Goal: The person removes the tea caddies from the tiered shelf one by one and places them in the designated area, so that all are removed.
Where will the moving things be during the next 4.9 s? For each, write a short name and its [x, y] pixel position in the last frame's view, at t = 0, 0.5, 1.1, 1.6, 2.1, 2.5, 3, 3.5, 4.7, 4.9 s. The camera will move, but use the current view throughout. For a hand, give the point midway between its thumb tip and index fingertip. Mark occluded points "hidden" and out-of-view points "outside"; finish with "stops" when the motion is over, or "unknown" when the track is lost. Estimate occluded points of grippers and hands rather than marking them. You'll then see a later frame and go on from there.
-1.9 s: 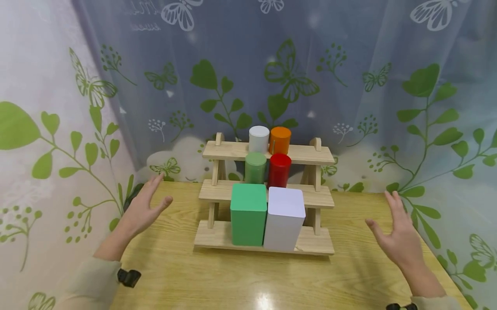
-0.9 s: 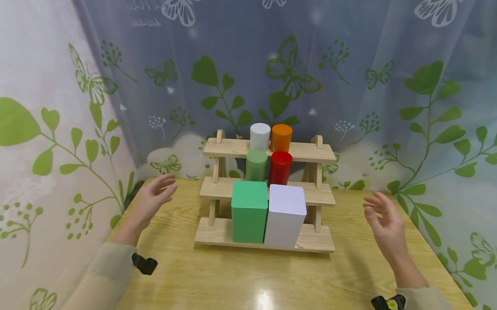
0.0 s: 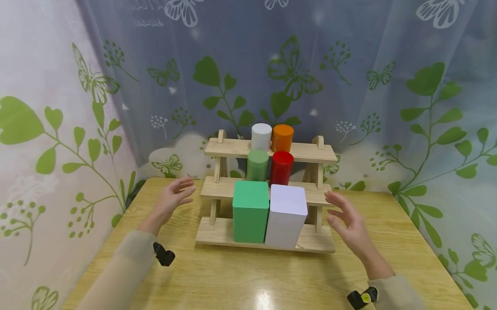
white rectangular tea caddy: [287, 216] [287, 216] [287, 216] [287, 216] [292, 222] [298, 228] [301, 237] [291, 249] [242, 256] [233, 256]
left hand: [197, 181] [205, 181] [209, 183] stops
right hand: [324, 202] [307, 201] [297, 202] [293, 204] [299, 211] [307, 218] [310, 228] [299, 239] [252, 249] [243, 249]

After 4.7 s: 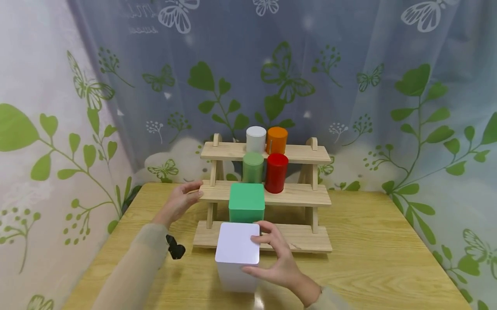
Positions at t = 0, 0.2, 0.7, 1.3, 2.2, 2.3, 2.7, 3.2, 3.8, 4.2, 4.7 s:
white rectangular tea caddy: [238, 257] [229, 257] [215, 258] [209, 258] stops
right hand: [248, 249] [239, 250] [225, 250] [218, 251] [219, 253] [221, 253] [231, 249] [249, 235] [265, 214] [264, 203] [256, 198]

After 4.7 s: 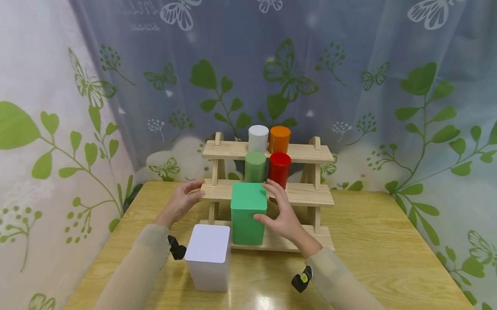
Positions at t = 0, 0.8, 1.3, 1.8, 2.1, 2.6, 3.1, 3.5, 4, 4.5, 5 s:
green rectangular tea caddy: [248, 214] [248, 214] [251, 218] [258, 225] [260, 230] [258, 242] [257, 254] [253, 257] [251, 259] stops
right hand: [259, 198] [252, 201] [255, 206] [262, 214] [264, 221] [264, 232] [260, 243] [257, 247] stops

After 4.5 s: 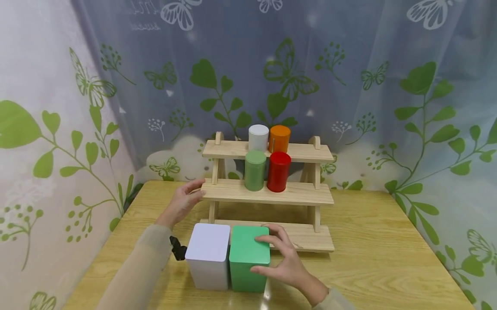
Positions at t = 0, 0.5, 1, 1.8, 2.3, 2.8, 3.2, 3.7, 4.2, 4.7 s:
right hand: [254, 249] [257, 250] [268, 239] [283, 217] [284, 203] [284, 191] [285, 181] [284, 170] [281, 163] [278, 162]

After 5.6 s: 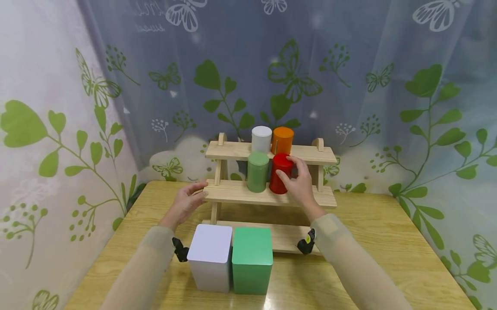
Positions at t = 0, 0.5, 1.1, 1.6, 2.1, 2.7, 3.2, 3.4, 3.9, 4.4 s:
red cylindrical tea caddy: [281, 173] [284, 176] [287, 182] [290, 190] [293, 202] [297, 222] [299, 238] [297, 245] [291, 257] [288, 261]
right hand: [281, 164] [284, 167] [288, 173] [292, 182] [296, 195] [301, 217] [302, 231] [299, 238] [292, 250] [289, 255]

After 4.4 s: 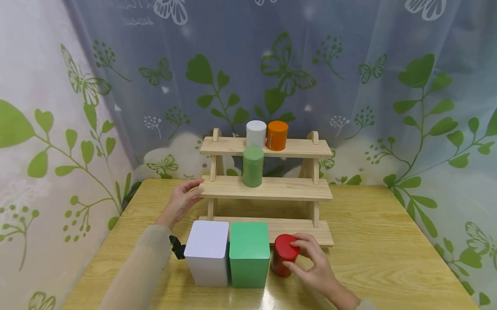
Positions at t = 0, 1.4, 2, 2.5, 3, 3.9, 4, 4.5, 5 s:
right hand: [285, 249] [296, 237] [296, 219] [290, 206] [283, 196] [271, 182] [271, 180] [265, 171] [263, 164]

